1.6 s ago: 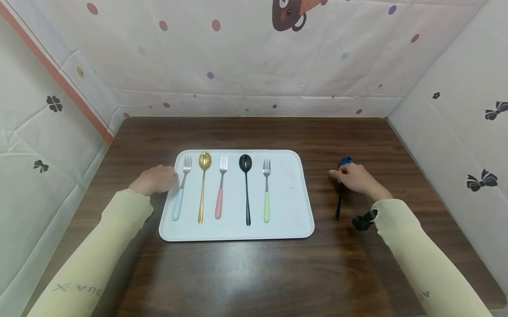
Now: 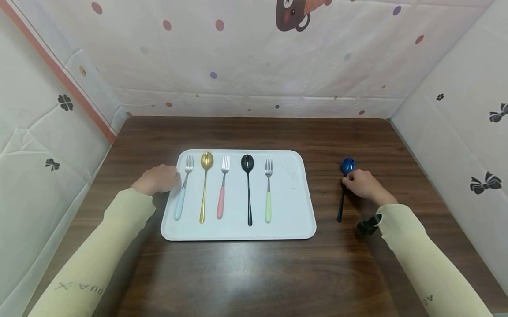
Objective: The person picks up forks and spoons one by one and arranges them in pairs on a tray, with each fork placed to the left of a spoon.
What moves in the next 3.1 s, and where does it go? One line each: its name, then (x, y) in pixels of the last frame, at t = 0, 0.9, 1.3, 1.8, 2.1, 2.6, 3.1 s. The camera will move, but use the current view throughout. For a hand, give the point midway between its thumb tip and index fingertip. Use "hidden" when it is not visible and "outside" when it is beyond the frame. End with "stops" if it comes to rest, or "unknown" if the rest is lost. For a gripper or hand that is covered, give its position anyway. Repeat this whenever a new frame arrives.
blue metal spoon: (344, 188) (334, 186) (324, 184) (309, 183) (302, 184) (295, 187) (294, 187)
right hand: (351, 184) (338, 183) (328, 181) (312, 179) (304, 180) (296, 183) (296, 183)

